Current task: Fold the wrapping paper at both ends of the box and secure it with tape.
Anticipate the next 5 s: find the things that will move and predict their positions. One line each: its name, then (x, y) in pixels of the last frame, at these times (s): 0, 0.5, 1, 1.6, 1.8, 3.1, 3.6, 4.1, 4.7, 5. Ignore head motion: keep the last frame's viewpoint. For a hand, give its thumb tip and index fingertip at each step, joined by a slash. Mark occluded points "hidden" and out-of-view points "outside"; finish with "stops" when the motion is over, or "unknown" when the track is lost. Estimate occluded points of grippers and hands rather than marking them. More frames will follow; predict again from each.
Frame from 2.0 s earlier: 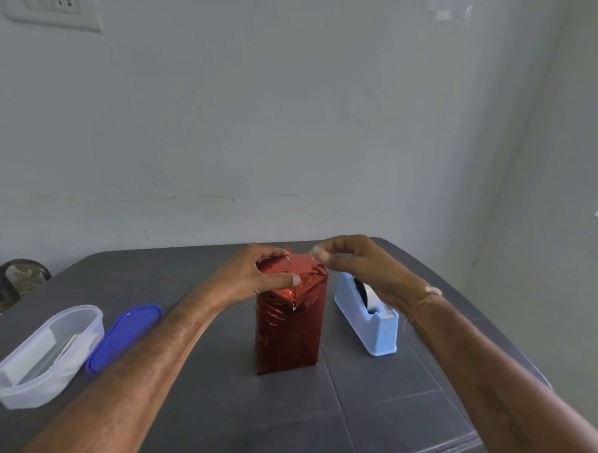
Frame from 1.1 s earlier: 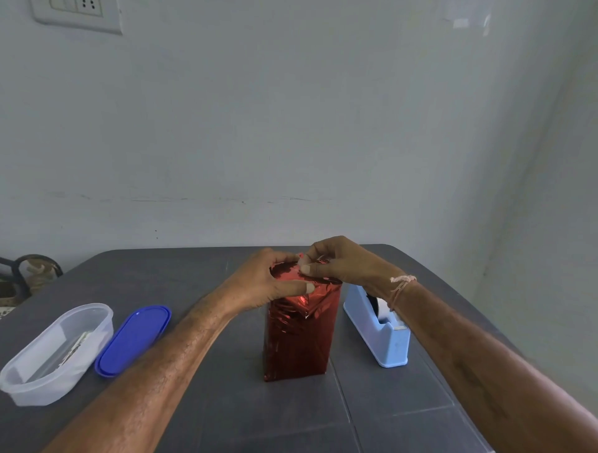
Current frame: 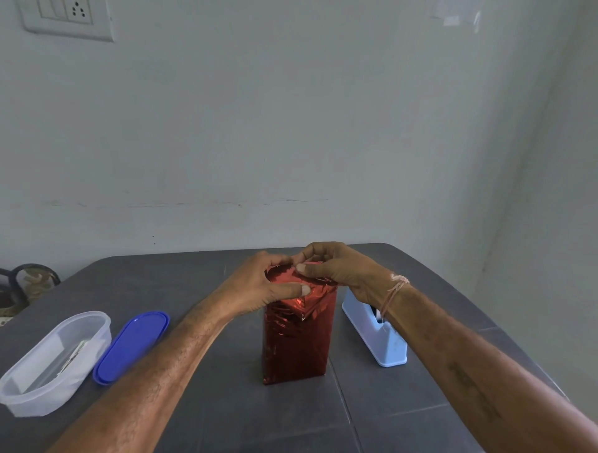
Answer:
left hand: (309, 288)/(308, 270) (307, 290)/(306, 268) (308, 290)/(306, 265) (293, 280)/(292, 269) (284, 301)/(289, 274) (291, 272)/(290, 257) (287, 269)/(286, 252) (288, 279)/(292, 265) (296, 268)/(303, 264) (301, 272)/(282, 251)
right hand: (297, 270)/(296, 264) (289, 268)/(298, 263) (285, 264)/(299, 250) (323, 295)/(319, 274) (324, 299)/(318, 276) (319, 266)/(322, 269) (314, 260)/(320, 264) (311, 265)/(315, 270) (311, 265)/(317, 263) (309, 264)/(317, 261)

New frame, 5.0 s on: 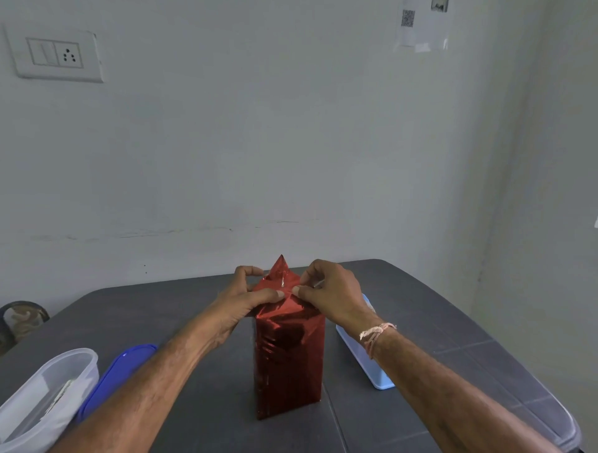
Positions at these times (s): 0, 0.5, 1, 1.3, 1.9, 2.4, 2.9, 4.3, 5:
piece of clear tape: hidden hidden hidden hidden hidden hidden (390, 340) (321, 291) (295, 290)
left hand: (287, 297)/(269, 276) (288, 289)/(281, 299) stops
right hand: (295, 288)/(303, 284) (293, 287)/(299, 285) (312, 278)/(313, 275) (374, 306)/(374, 311) (382, 331)/(387, 336) (386, 337)/(389, 346) (388, 344)/(391, 353) (324, 296)/(318, 302) (290, 293)/(295, 295)

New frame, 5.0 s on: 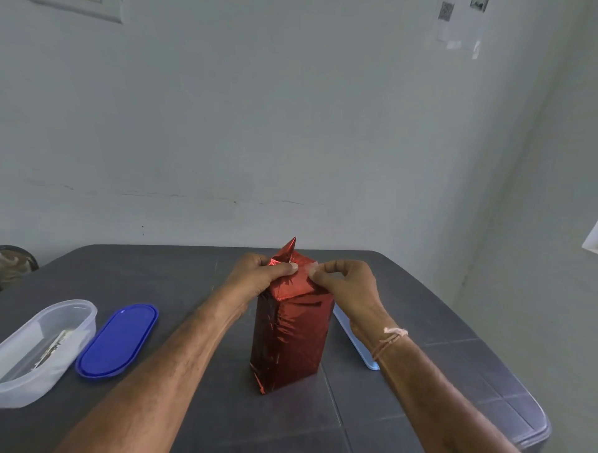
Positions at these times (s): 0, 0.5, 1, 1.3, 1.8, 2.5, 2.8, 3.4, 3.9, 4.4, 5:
piece of clear tape: hidden hidden hidden hidden hidden hidden hidden (390, 330) (389, 337) (372, 300) (284, 274)
right hand: (306, 270)/(310, 273) (305, 271)/(315, 264) (301, 268)/(318, 265) (309, 258)/(329, 253) (389, 324)/(392, 335) (383, 318)/(384, 322) (386, 323)/(385, 330) (393, 336)/(387, 346) (388, 344)/(386, 350) (371, 307)/(365, 311) (292, 281)/(290, 283)

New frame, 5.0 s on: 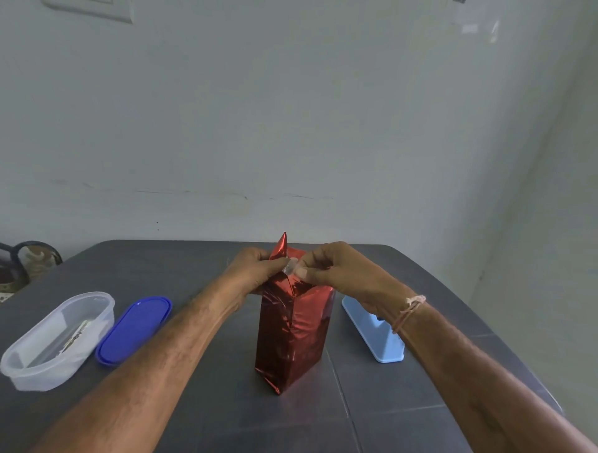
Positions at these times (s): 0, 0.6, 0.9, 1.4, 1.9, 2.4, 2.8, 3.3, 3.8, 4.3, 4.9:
box wrapped in red foil: (294, 320) (291, 321) (292, 321) (293, 323) (293, 326) (302, 328) (308, 328) (308, 328) (310, 326) (308, 333) (306, 334)
left hand: (296, 260)/(291, 268) (292, 261)/(291, 268) (294, 262)/(293, 268) (295, 264)/(294, 271) (294, 260)/(291, 270) (306, 269)/(303, 274) (314, 263)/(309, 267) (305, 275)/(304, 273) (313, 274)/(309, 254) (306, 307)/(301, 265) (310, 311)/(302, 275)
right hand: (298, 273)/(297, 275) (289, 280)/(292, 279) (285, 276)/(297, 260) (272, 273)/(297, 253) (281, 268)/(295, 249) (319, 270)/(326, 250) (313, 254)/(312, 248) (302, 236)/(304, 239) (310, 242)/(315, 245) (312, 272)/(317, 273) (312, 284)/(319, 287)

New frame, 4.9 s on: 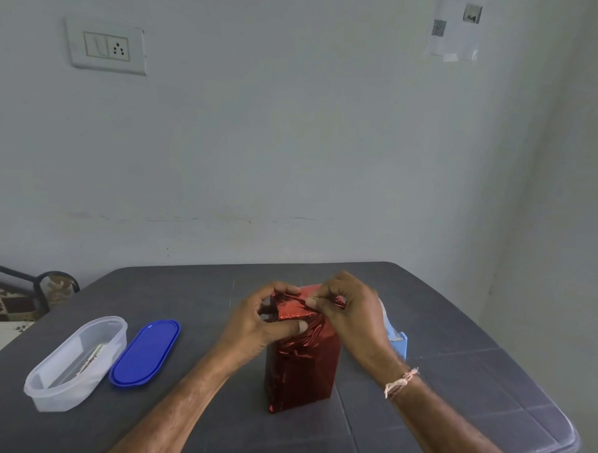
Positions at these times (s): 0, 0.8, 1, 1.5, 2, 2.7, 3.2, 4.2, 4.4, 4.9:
piece of clear tape: hidden hidden hidden hidden hidden hidden hidden (400, 344) (401, 365) (337, 286)
left hand: (306, 327)/(299, 293) (303, 315)/(294, 297) (296, 278)/(298, 287) (310, 293)/(309, 285) (309, 292)/(310, 283) (304, 291)/(305, 283) (304, 294)/(306, 285) (305, 293)/(307, 285) (305, 295)/(308, 287) (310, 293)/(310, 286)
right hand: (308, 301)/(313, 303) (316, 305)/(317, 305) (317, 305)/(317, 304) (323, 305)/(321, 294) (352, 301)/(345, 294) (388, 330)/(392, 336) (397, 332)/(396, 337) (400, 348)/(396, 356) (398, 366)/(397, 373) (337, 282)/(338, 295)

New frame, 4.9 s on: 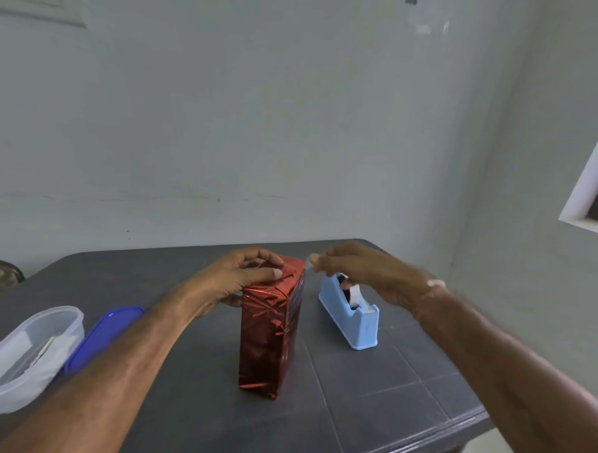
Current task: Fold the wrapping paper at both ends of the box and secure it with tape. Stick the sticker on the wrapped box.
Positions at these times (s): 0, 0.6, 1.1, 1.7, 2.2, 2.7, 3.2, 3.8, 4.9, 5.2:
box wrapped in red foil: (271, 326) (267, 328) (265, 327) (265, 326) (267, 323) (270, 321) (282, 330) (289, 313) (270, 344) (273, 346)
piece of clear tape: (310, 262) (286, 263) (286, 270) (289, 269) (291, 270) (289, 267) hidden hidden hidden hidden
left hand: (282, 269)/(282, 263) (282, 268)/(283, 259) (281, 268)/(280, 261) (279, 267)/(279, 259) (277, 267)/(279, 260) (281, 267)/(283, 260) (288, 266)/(279, 260) (272, 313)/(270, 284) (260, 349)/(252, 326) (260, 364)/(252, 332)
right hand: (310, 257)/(311, 271) (282, 260)/(299, 263) (284, 271)/(305, 264) (291, 268)/(306, 282) (293, 269)/(299, 285) (293, 261)/(304, 270) (249, 328)/(299, 272) (316, 295)/(320, 271) (293, 336)/(291, 324) (297, 337)/(292, 328)

